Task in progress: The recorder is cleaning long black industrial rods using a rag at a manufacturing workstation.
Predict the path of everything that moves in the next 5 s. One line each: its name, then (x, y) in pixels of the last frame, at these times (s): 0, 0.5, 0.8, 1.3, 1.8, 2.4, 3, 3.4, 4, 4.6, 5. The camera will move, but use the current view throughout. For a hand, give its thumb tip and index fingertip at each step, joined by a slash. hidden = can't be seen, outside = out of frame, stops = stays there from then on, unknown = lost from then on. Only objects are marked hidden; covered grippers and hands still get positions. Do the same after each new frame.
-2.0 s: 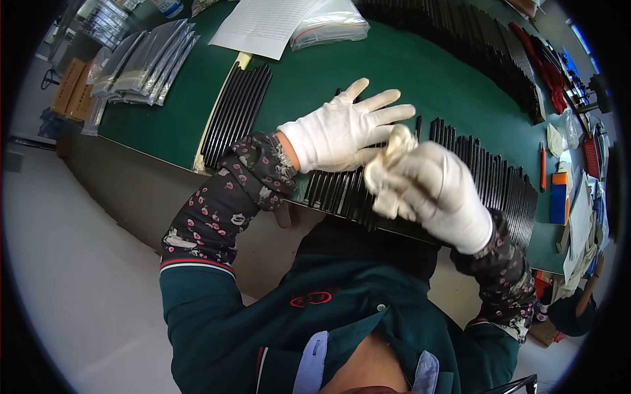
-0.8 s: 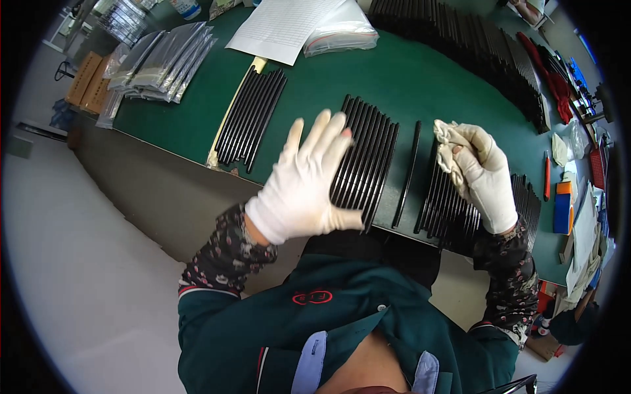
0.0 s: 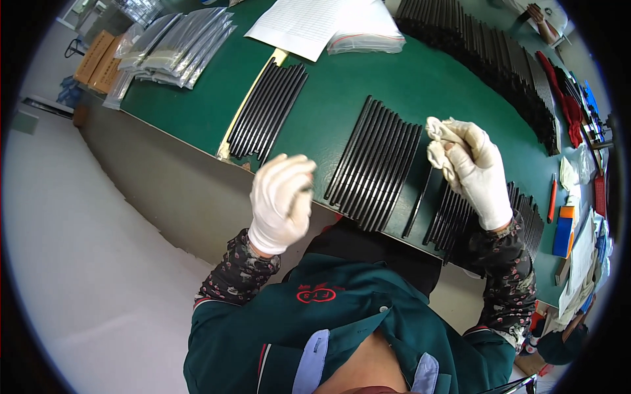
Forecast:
cream cleaning rag: (441, 150) (402, 158) (356, 164) (324, 228) (345, 172) (320, 204) (341, 237) (372, 163) (351, 190) (352, 187) (377, 167)
batch of black rods: (375, 164) (373, 174) (381, 167) (377, 174) (378, 167) (376, 169) (366, 178) (347, 183) (339, 172) (357, 152) (357, 152)
long black rod: hidden hidden hidden hidden hidden hidden hidden hidden hidden (337, 254) (356, 232)
left hand: (303, 187)/(306, 175) (394, 134)/(417, 114) (398, 140)/(415, 117) (400, 141)/(413, 117) (396, 140)/(410, 116) (394, 140)/(410, 115) (392, 173)/(419, 147) (385, 156)/(411, 139) (392, 153)/(416, 126) (334, 260)/(333, 252) (340, 249)/(341, 256)
right hand: (447, 147)/(444, 131) (410, 160)/(408, 143) (345, 186)/(346, 169) (319, 245)/(325, 233) (337, 205)/(335, 186) (318, 241)/(309, 226) (335, 270)/(337, 257) (368, 185)/(363, 164) (340, 219)/(347, 202) (348, 210)/(341, 194) (376, 160)/(365, 147)

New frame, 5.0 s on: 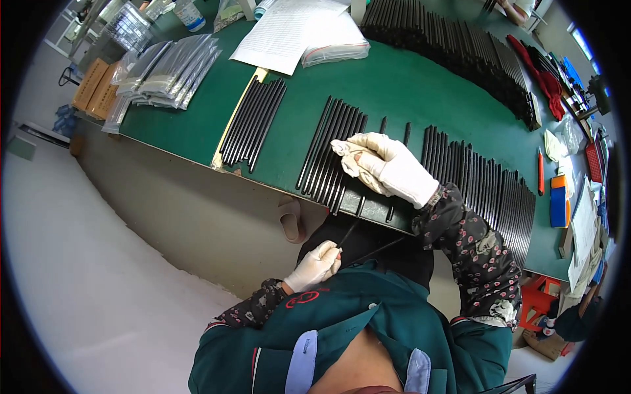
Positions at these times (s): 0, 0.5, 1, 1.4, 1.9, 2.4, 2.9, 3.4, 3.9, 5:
cream cleaning rag: (357, 164) (353, 164) (445, 128) (468, 139) (469, 145) (359, 171) (355, 129) (471, 118) (431, 145) (407, 103)
batch of black rods: hidden hidden hidden hidden hidden hidden hidden (432, 167) (392, 168) (393, 162)
long black rod: (349, 232) (352, 256) (318, 267) (364, 154) (364, 153) hidden hidden hidden hidden hidden
long black rod: (377, 251) (366, 250) (334, 265) (374, 151) (388, 160) hidden hidden hidden hidden hidden
left hand: (336, 250)/(337, 257) (356, 263)/(340, 256) (304, 283)/(298, 281) (357, 175)/(339, 181) (385, 235)/(394, 185) (349, 238)/(370, 214) (356, 226)/(367, 216) (425, 270)/(454, 239) (390, 273)/(423, 243) (401, 238)/(411, 219)
right hand: (354, 156)/(344, 147) (347, 154)/(337, 142) (449, 109)/(428, 96) (476, 121)/(461, 107) (479, 123)/(463, 118) (359, 199)/(354, 178) (355, 146)/(353, 137) (470, 105)/(461, 93) (434, 156)/(433, 136) (405, 107)/(402, 101)

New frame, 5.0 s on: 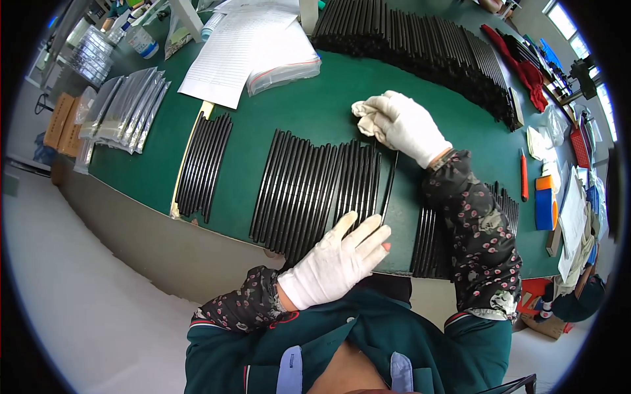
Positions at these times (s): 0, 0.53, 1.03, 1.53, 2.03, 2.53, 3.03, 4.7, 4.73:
cream cleaning rag: (370, 118) (353, 149) (400, 125) (439, 118) (345, 257) (339, 225) (317, 247) (433, 222) (430, 223)
batch of black rods: (357, 187) (354, 197) (354, 187) (352, 217) (352, 214) (350, 208) (353, 211) (350, 227) (349, 226)
left hand: (370, 267)/(380, 248) (355, 272)/(375, 243) (355, 278)/(374, 245) (376, 186)/(397, 160) (380, 191)/(390, 168) (384, 191)/(394, 167) (383, 190)/(395, 164) (384, 205)/(400, 171) (385, 202)/(400, 168)
right hand: (368, 123)/(364, 117) (352, 162)/(348, 148) (399, 119)/(402, 112) (440, 123)/(440, 99) (348, 287)/(342, 272) (329, 252)/(324, 234) (316, 289)/(307, 268) (442, 235)/(440, 211) (440, 235)/(438, 211)

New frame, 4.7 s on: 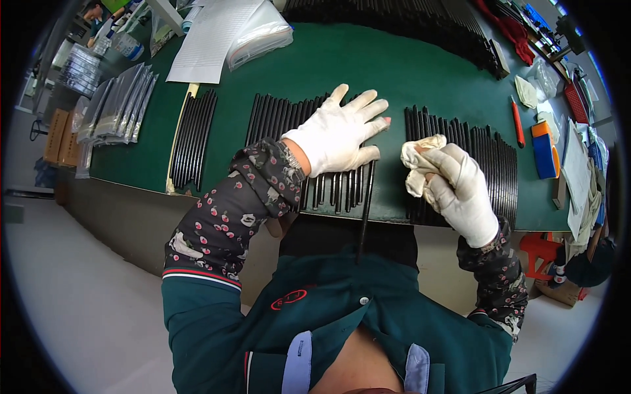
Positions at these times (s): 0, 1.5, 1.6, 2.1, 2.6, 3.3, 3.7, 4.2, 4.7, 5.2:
cream cleaning rag: (419, 167) (338, 190) (334, 250) (357, 160) (474, 161) (436, 159) (394, 176) (378, 230) (409, 211) (415, 170)
batch of black rods: (337, 179) (340, 161) (339, 168) (328, 167) (331, 148) stops
batch of black rods: hidden hidden hidden hidden (420, 169) (399, 179) (398, 171) (402, 179) (390, 177) (377, 187)
left hand: (374, 156)/(384, 122) (373, 125)/(373, 92) (372, 125)/(372, 92) (367, 126)/(370, 92) (398, 137)/(414, 95) (405, 154)/(430, 130) (404, 155)/(424, 127) (404, 158)/(424, 129) (392, 159)/(412, 128) (397, 160)/(414, 126)
right hand: (433, 179)/(425, 153) (336, 220)/(322, 207) (336, 270)/(333, 260) (356, 187)/(346, 170) (480, 151)/(469, 129) (446, 169)/(435, 144) (398, 208)/(388, 188) (370, 269)/(367, 253) (421, 234)/(407, 216) (424, 185)/(416, 161)

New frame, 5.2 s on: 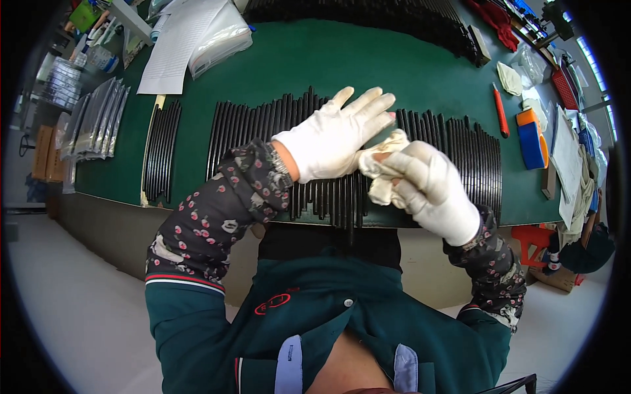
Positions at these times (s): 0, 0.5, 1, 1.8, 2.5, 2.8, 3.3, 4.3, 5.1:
cream cleaning rag: (383, 169) (341, 185) (340, 236) (344, 171) (333, 170) (330, 158) (336, 119) (449, 95) (365, 149)
batch of black rods: (347, 187) (349, 165) (341, 182) (341, 139) (343, 134) (340, 145) (341, 168) (338, 162) (338, 162)
batch of black rods: hidden hidden hidden hidden hidden hidden (418, 174) (413, 161) (384, 159)
left hand: (368, 158)/(386, 121) (369, 154)/(383, 117) (374, 156)/(383, 115) (357, 235)/(374, 209) (359, 241)/(367, 220) (361, 234)/(360, 223) (367, 230)/(368, 222) (407, 257)/(432, 217) (386, 239)/(404, 216)
right hand: (394, 185)/(382, 160) (338, 221)/(323, 208) (360, 267)/(338, 261) (346, 199)/(333, 189) (332, 203)/(315, 196) (328, 179)/(319, 170) (335, 142)/(325, 129) (451, 92)/(453, 77) (376, 166)/(371, 159)

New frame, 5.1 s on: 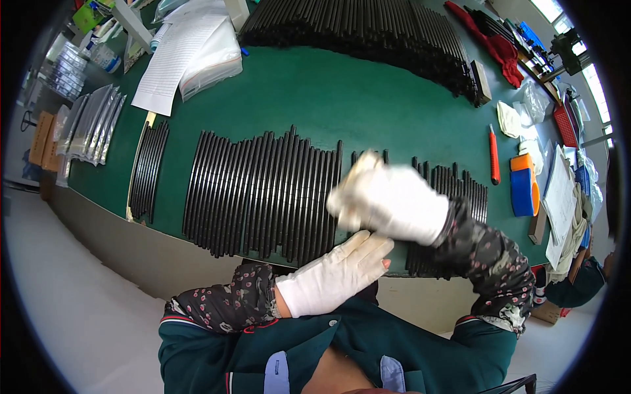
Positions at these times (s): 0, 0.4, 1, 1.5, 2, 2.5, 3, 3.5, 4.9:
cream cleaning rag: (352, 189) (353, 185) (387, 134) (371, 224) (348, 266) (335, 291) (380, 224) (343, 291) (334, 251)
batch of black rods: (370, 202) (372, 206) (370, 192) (367, 208) (366, 219) (368, 221) (364, 215) (368, 223) (377, 209)
left hand: (361, 281)/(382, 261) (364, 284)/(384, 264) (357, 297)/(382, 262) (386, 194)/(406, 159) (389, 194)/(403, 159) (387, 193)/(399, 160) (395, 193)/(414, 158) (405, 198)/(419, 159) (338, 182)/(357, 140)
right hand: (361, 207)/(357, 200) (350, 211)/(342, 202) (393, 132)/(394, 120) (364, 242)/(363, 232) (342, 292)/(336, 282) (340, 314)/(337, 306) (364, 243)/(370, 232) (334, 314)/(333, 304) (328, 263)/(330, 253)

